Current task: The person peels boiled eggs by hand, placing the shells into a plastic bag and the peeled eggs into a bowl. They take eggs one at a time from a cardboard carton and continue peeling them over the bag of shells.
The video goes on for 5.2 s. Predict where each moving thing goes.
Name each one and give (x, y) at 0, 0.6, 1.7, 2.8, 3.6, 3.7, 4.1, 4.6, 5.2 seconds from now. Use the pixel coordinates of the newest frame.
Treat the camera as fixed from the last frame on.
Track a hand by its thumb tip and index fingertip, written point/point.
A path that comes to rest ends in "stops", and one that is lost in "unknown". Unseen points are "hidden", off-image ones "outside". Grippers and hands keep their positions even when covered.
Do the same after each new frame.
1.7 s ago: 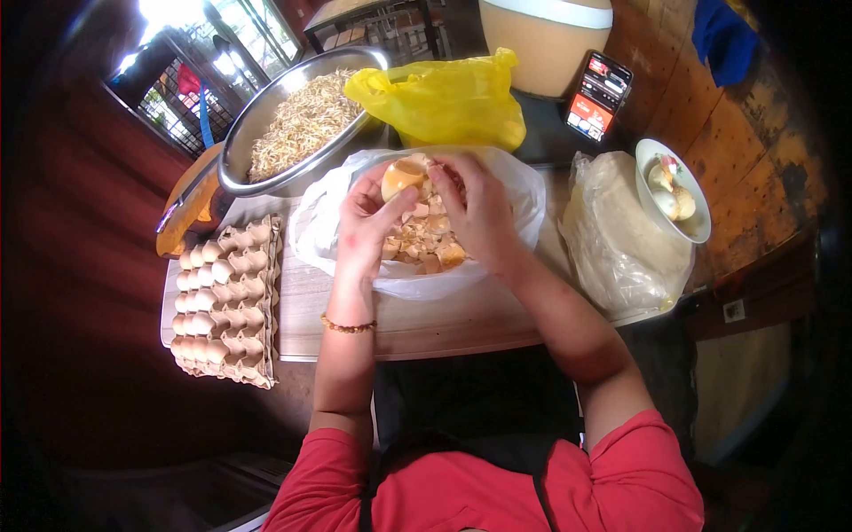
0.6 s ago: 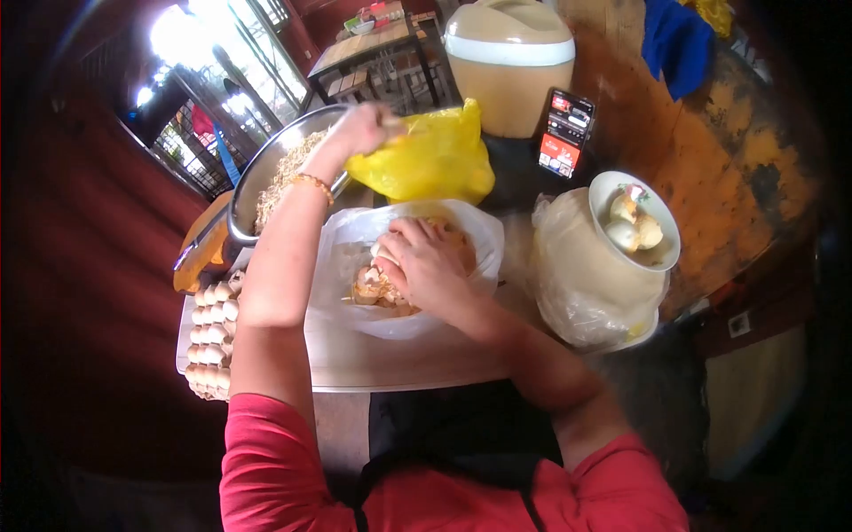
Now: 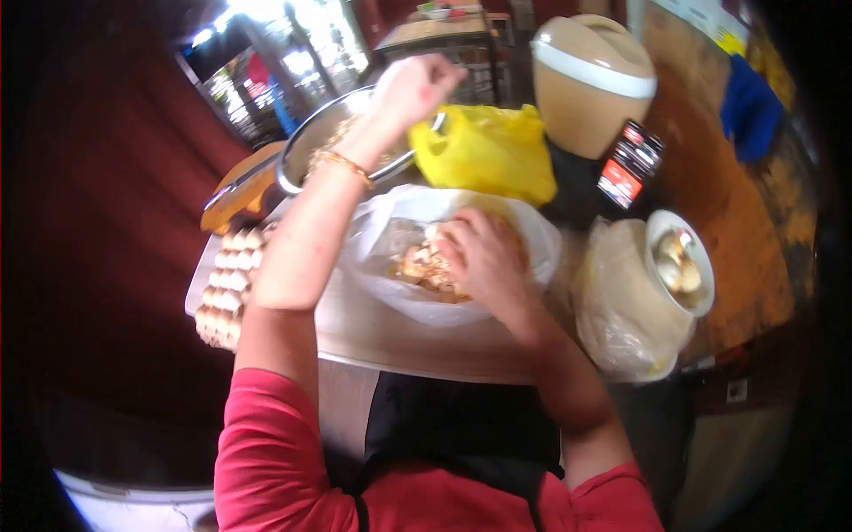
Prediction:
pale boiled egg: hidden (259, 256) (446, 227) (442, 233) (436, 226) (437, 227) (439, 230) (441, 230) (436, 224)
left hand: (464, 75)/(446, 83) (266, 255)/(252, 250) (437, 218)/(455, 209) (440, 221)/(454, 215) (435, 215)/(448, 211) (438, 215)/(448, 213) (441, 219)/(450, 218) (437, 223)/(444, 209) (432, 220)/(437, 203)
right hand: (442, 241)/(450, 229) (432, 243)/(436, 229) (438, 250)/(442, 195) (450, 231)/(443, 201) (455, 227)/(455, 208) (456, 229)/(456, 212) (459, 231)/(464, 226) (469, 220)/(471, 217) (455, 225)/(459, 217)

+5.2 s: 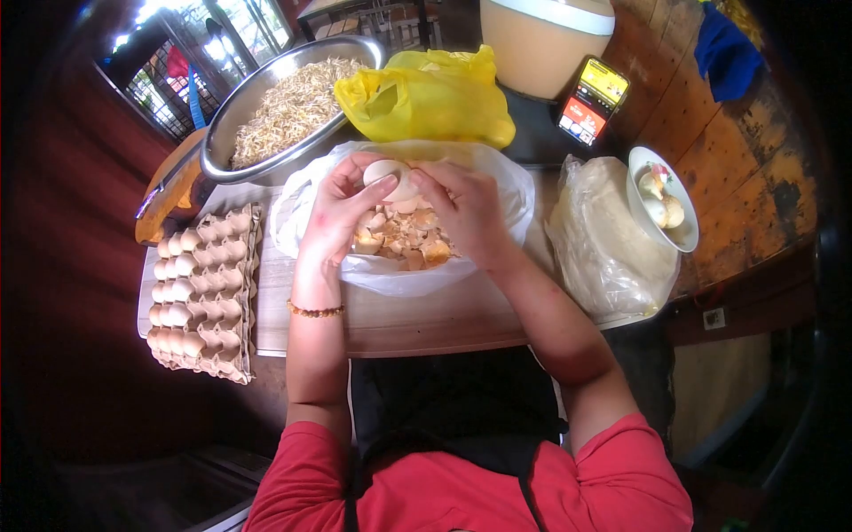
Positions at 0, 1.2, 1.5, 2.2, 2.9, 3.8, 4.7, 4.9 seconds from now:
pale boiled egg: (390, 181) (396, 174) (397, 177) (401, 171) (412, 175) (393, 162) (414, 171) (416, 170)
left hand: (385, 176)/(389, 156) (387, 178)/(389, 148) (394, 183)/(390, 151) (395, 184)/(392, 151) (436, 190)/(404, 159) (385, 166)/(389, 145) (403, 170)/(410, 159) (408, 170)/(411, 165)
right hand: (415, 178)/(418, 168) (430, 166)/(433, 167) (426, 167)/(428, 177) (432, 162)/(433, 171) (440, 157)/(439, 157) (448, 151)/(451, 160) (440, 157)/(439, 151) (444, 156)/(444, 151)

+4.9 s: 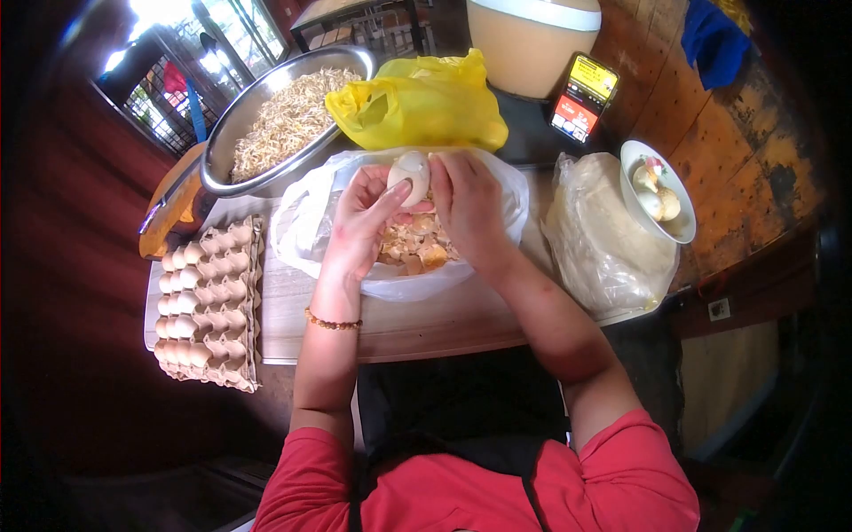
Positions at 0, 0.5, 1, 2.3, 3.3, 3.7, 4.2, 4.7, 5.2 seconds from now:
pale boiled egg: (409, 177) (399, 171) (401, 175) (410, 180) (390, 172) (399, 176) (381, 169) (398, 174) (400, 175)
left hand: (400, 177)/(404, 171) (367, 168)/(395, 161) (372, 169)/(390, 159) (393, 179)/(401, 170) (359, 171)/(385, 162) (387, 181)/(401, 164) (368, 179)/(381, 158) (378, 183)/(396, 161) unknown
right hand: (435, 161)/(435, 157) (449, 151)/(455, 155) (431, 163)/(430, 152) (436, 161)/(439, 157) (454, 148)/(459, 146) (427, 169)/(434, 163) (451, 149)/(455, 149) (419, 172)/(424, 156) (424, 171)/(423, 149)

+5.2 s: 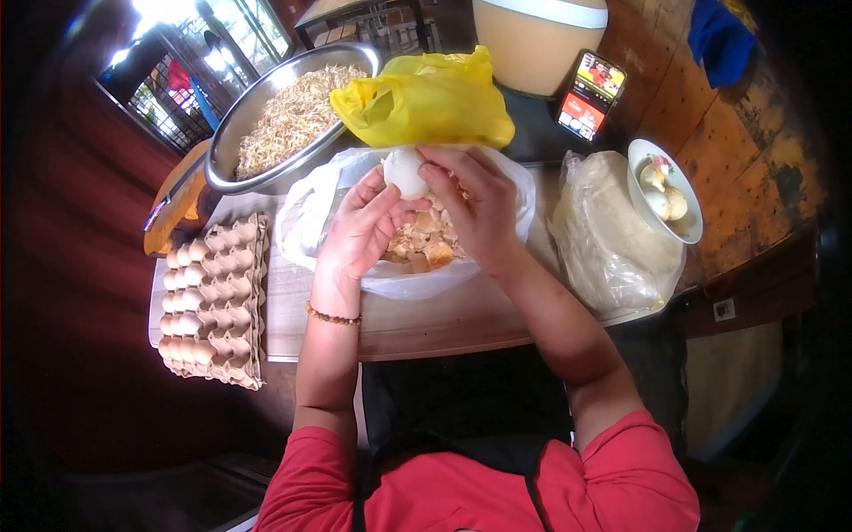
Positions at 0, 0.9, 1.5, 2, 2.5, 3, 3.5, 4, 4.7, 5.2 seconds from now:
pale boiled egg: (406, 173) (411, 184) (405, 187) (403, 182) (382, 166) (404, 181) (406, 186) (402, 180) (401, 190) (401, 182)
right hand: (430, 169)/(429, 147) (434, 170)/(441, 166) (434, 173)/(437, 166) (460, 153)/(465, 147) (434, 165)/(437, 141) (415, 175)/(425, 157) (420, 180)/(431, 171) (431, 168)/(436, 161) (426, 188)/(431, 182) (438, 160)/(446, 162)

